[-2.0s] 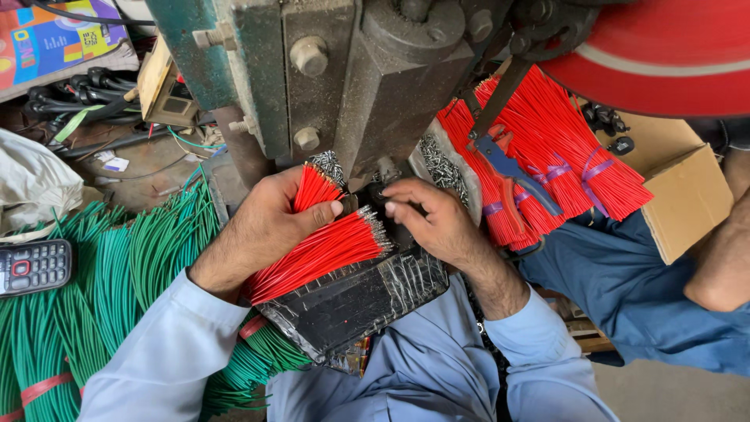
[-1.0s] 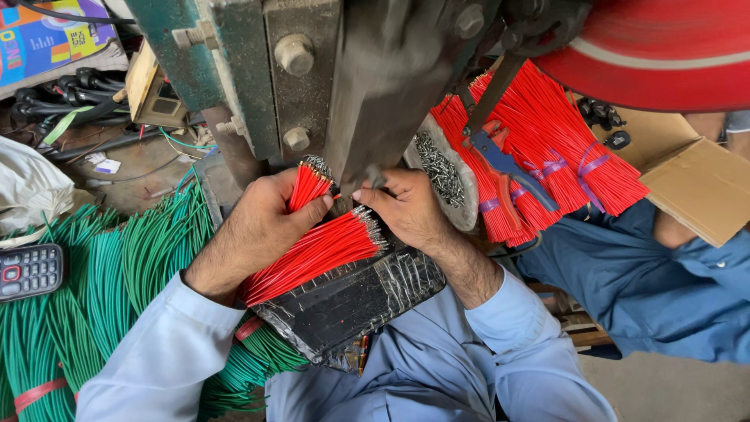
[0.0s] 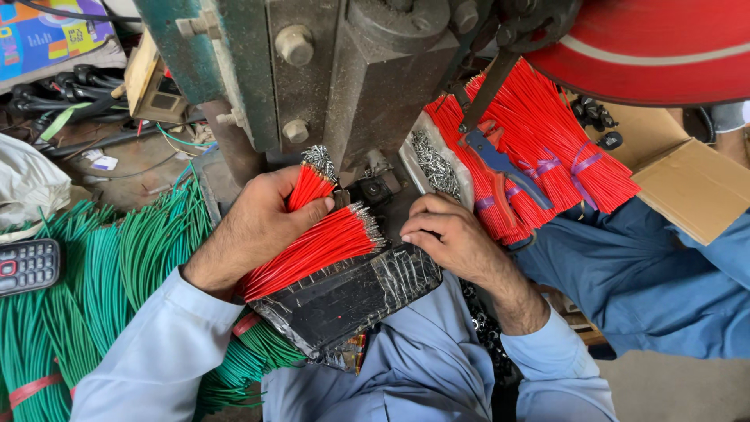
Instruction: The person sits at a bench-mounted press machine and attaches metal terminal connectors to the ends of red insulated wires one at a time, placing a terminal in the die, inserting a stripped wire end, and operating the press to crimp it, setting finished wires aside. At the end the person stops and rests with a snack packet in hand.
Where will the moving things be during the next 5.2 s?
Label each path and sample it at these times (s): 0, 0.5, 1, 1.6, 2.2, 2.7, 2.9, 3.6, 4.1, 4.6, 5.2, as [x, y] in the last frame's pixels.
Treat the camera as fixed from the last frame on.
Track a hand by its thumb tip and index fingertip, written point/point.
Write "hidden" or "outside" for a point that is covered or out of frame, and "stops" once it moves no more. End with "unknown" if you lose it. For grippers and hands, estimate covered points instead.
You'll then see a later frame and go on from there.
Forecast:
bundle of red wires: [311, 188] [306, 184] [304, 181] [307, 181] [304, 181] [309, 185] [306, 185] [297, 180] [305, 181] stops
left hand: [330, 204]/[324, 199] [331, 200]/[327, 194] [323, 195]/[321, 188] [329, 192]/[325, 186] [329, 198]/[329, 189] [329, 203]/[326, 195] [328, 204]/[322, 201] [321, 196]/[310, 185] [323, 199]/[323, 197] stops
right hand: [404, 238]/[405, 232] [410, 233]/[411, 227] [368, 191]/[361, 186] [354, 189]/[354, 189] [359, 199]/[353, 190] [434, 179]/[426, 168] [438, 167]/[431, 160] [416, 218]/[406, 212] [401, 225]/[400, 222] [407, 212]/[397, 204] [404, 202]/[403, 199]

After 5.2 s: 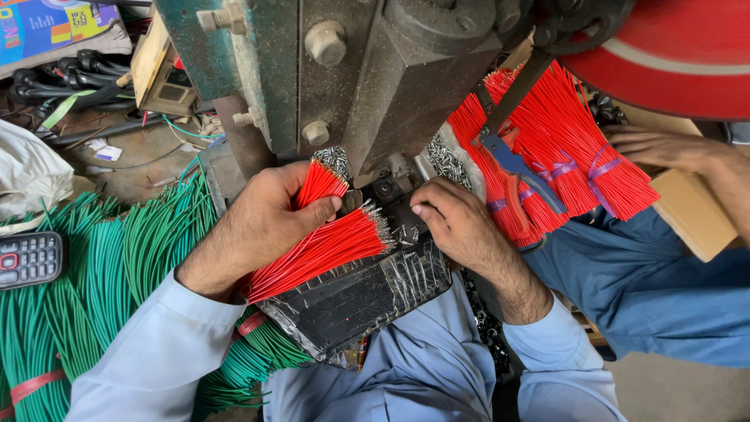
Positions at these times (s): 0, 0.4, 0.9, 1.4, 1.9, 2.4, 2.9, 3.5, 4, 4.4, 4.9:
right hand: [418, 207]/[417, 204] [385, 193]/[376, 186] [373, 184]/[374, 185] [366, 189]/[369, 192] [385, 209]/[380, 199] [403, 212]/[397, 204] [378, 191]/[375, 185] [366, 190]/[366, 189] [391, 211]/[386, 202] [410, 228]/[410, 219] [375, 190]/[371, 186]

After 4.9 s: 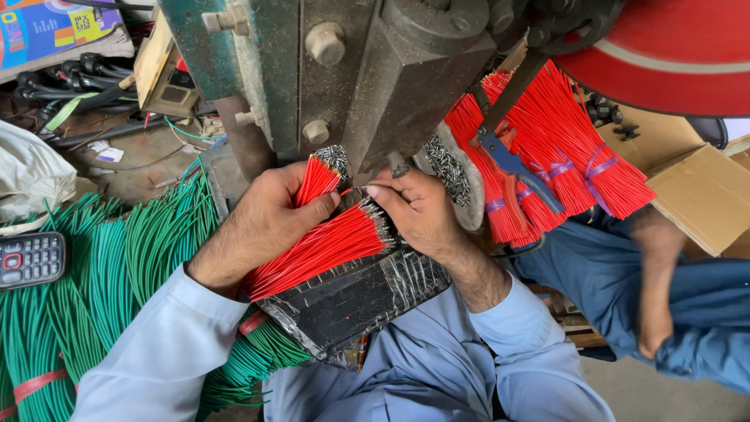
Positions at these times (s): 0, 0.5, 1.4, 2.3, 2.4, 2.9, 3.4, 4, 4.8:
right hand: [375, 190]/[371, 186] [369, 191]/[369, 192] [402, 239]/[403, 224] [390, 203]/[383, 195] [385, 204]/[378, 196] [385, 206]/[377, 198] [392, 193]/[384, 189] [381, 190]/[373, 185] [367, 191]/[364, 188]

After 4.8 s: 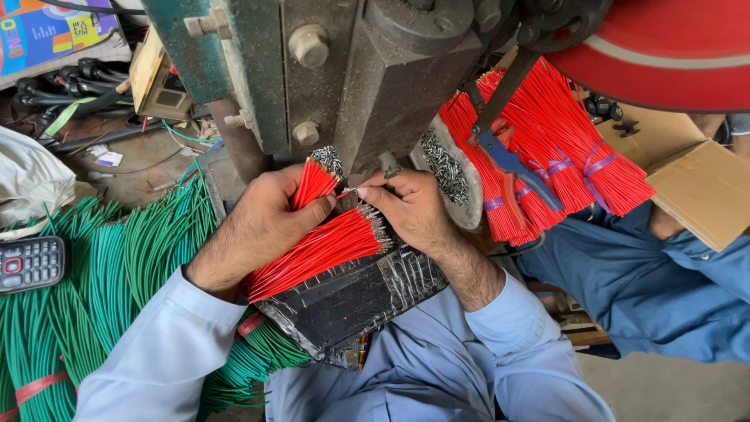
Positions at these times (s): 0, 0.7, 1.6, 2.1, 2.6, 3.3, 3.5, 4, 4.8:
left hand: [329, 201]/[331, 195] [328, 199]/[330, 191] [337, 210]/[337, 204] [329, 199]/[330, 195] [329, 198]/[332, 190] [339, 215]/[336, 199] [338, 212]/[338, 199] [337, 207]/[332, 204] [329, 199]/[330, 196]
right hand: [363, 192]/[361, 189] [362, 191]/[363, 190] [411, 224]/[410, 217] [382, 192]/[372, 186] [363, 190]/[365, 192] [388, 212]/[380, 202] [416, 236]/[409, 219] [411, 216]/[407, 208] [369, 187]/[368, 185]

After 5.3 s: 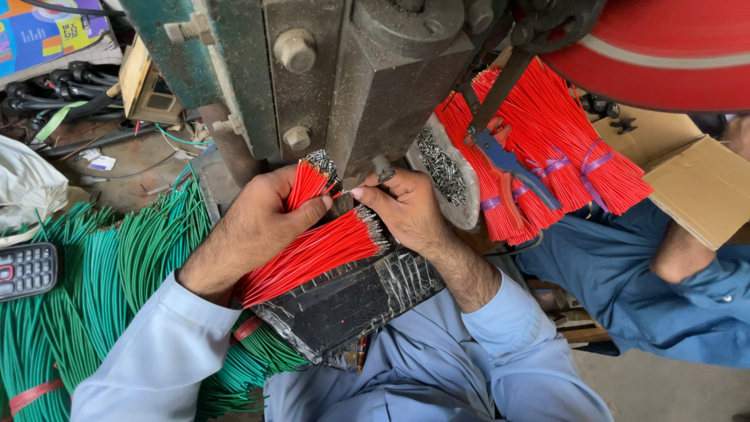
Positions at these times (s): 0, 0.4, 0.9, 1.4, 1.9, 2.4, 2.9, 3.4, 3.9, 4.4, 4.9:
right hand: [357, 193]/[360, 195] [357, 193]/[358, 192] [406, 235]/[398, 224] [385, 195]/[378, 189] [358, 194]/[360, 194] [358, 195]/[355, 191] [398, 241]/[396, 230] [382, 193]/[374, 190] [363, 186]/[362, 188] [358, 193]/[360, 194] [358, 193]/[359, 192]

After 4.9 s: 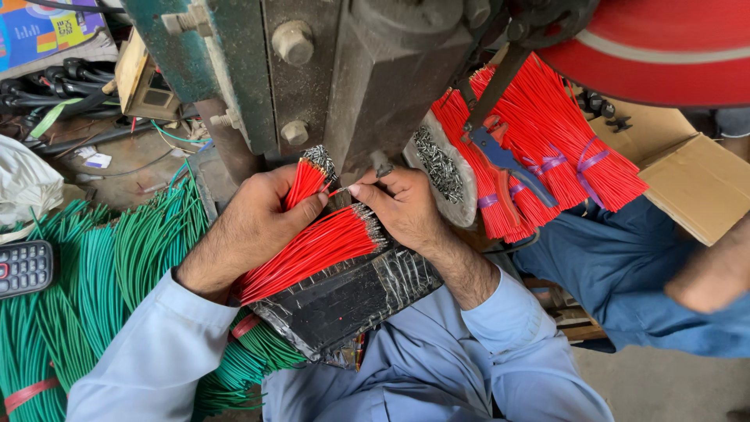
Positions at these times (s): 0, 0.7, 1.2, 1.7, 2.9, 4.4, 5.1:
left hand: [323, 199]/[323, 195] [332, 214]/[330, 202] [328, 207]/[330, 197] [325, 204]/[331, 195] [324, 205]/[328, 196] [327, 216]/[325, 202] [326, 201]/[324, 194]
right hand: [356, 189]/[357, 189] [407, 249]/[401, 235] [403, 228]/[401, 224] [388, 214]/[385, 209] [391, 205]/[383, 197] [402, 192]/[396, 184] [442, 189]/[432, 170]

